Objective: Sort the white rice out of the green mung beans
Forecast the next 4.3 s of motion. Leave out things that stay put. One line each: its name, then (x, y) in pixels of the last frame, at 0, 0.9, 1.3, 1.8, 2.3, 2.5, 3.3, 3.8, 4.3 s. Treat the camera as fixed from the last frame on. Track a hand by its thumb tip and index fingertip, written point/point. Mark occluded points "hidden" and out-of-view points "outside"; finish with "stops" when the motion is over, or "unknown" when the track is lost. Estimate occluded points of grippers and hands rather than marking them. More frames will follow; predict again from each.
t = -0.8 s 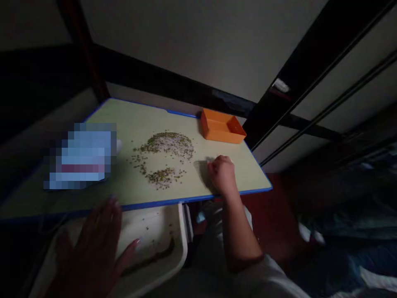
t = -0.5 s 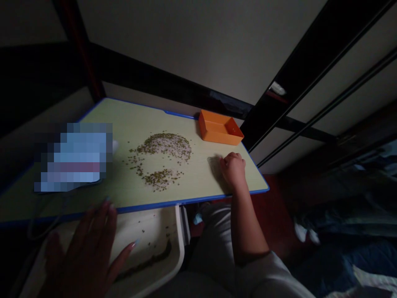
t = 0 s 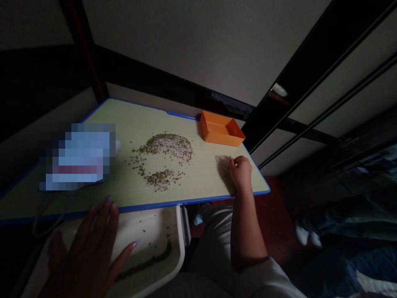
clear plastic spoon: (225, 158) (214, 161) (194, 163) (180, 169) (179, 174) (191, 172) (190, 179) (189, 183) (192, 181)
white plastic tray: (121, 252) (121, 252) (121, 252) (121, 252) (121, 252) (121, 252) (121, 252) (121, 252) (111, 265)
right hand: (231, 158)/(230, 167) (222, 160)/(223, 169) (200, 163)/(203, 170) (186, 167)/(190, 171) (187, 171)/(191, 177) (199, 171)/(203, 177) (198, 178)/(204, 186) (197, 182)/(204, 191) (201, 180)/(208, 191)

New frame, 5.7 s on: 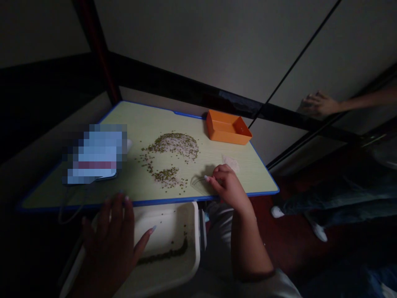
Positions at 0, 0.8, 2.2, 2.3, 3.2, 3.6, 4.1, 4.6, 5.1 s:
clear plastic spoon: (198, 178) (193, 180) (190, 175) (190, 176) (186, 176) (185, 179) (183, 181) (172, 187) (184, 178)
right hand: (206, 178)/(212, 187) (202, 181)/(209, 190) (198, 175)/(204, 184) (198, 176)/(204, 185) (195, 175)/(200, 181) (193, 179)/(197, 183) (191, 177)/(197, 183) (182, 182)/(188, 188) (192, 177)/(198, 183)

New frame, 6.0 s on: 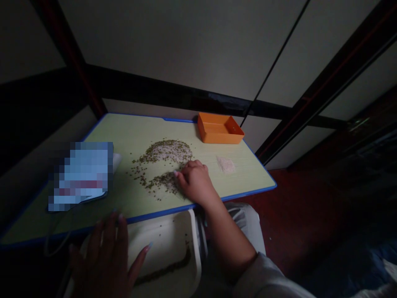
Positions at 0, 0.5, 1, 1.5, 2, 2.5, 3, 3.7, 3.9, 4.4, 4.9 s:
clear plastic spoon: (173, 173) (196, 166) (205, 163) (197, 175) (204, 165) (196, 174) (195, 172) (201, 168) (199, 170) (195, 166) (175, 188)
left hand: (145, 243)/(124, 221) (145, 242)/(123, 219) (149, 239)/(124, 219) (147, 239)/(125, 219) (149, 235)/(123, 220) (156, 233)/(122, 218) (153, 236)/(122, 219) (153, 235)/(123, 220) (155, 235)/(123, 219) (155, 235)/(123, 220) (156, 238)/(124, 220)
right hand: (176, 174)/(180, 180) (203, 165)/(205, 173) (215, 162)/(215, 172) (203, 173)/(210, 180) (213, 164)/(214, 173) (204, 171)/(206, 175) (203, 170)/(206, 173) (210, 167)/(212, 173) (208, 168)/(211, 173) (203, 165)/(207, 169) (184, 186)/(187, 193)

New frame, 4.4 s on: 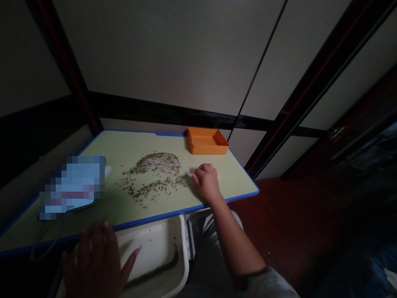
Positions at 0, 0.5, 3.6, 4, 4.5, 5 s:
clear plastic spoon: (182, 176) (161, 197) (192, 173) (181, 171) (180, 170) (191, 171)
right hand: (189, 175)/(194, 179) (170, 195)/(173, 202) (199, 172)/(201, 177) (185, 170)/(188, 174) (186, 170)/(188, 178) (200, 169)/(201, 175)

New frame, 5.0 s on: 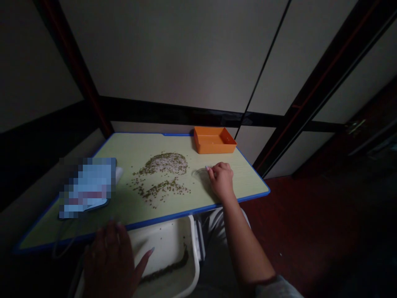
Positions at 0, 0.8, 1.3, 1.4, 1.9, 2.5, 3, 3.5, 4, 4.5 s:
clear plastic spoon: (198, 171) (196, 177) (195, 180) (195, 182) (192, 187) (196, 182) (195, 182) (193, 183) (189, 181) (188, 182)
right hand: (207, 169)/(208, 174) (204, 175)/(208, 181) (202, 177)/(206, 183) (202, 178)/(206, 184) (200, 183)/(205, 189) (203, 180)/(207, 187) (203, 180)/(206, 187) (200, 181)/(205, 188) (197, 180)/(201, 186) (194, 179)/(199, 184)

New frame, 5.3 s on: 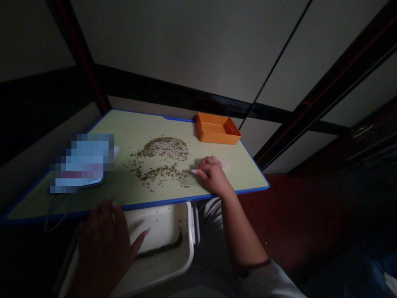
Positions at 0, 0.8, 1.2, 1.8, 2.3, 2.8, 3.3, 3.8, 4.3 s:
clear plastic spoon: (185, 174) (201, 177) (186, 180) (173, 187) (162, 188) (199, 164) (192, 158) (188, 176) (195, 174)
right hand: (192, 171)/(197, 177) (209, 174)/(211, 184) (194, 177)/(197, 186) (183, 183)/(191, 194) (171, 183)/(180, 191) (207, 164)/(208, 171) (198, 157)/(200, 165) (197, 174)/(199, 184) (203, 173)/(204, 183)

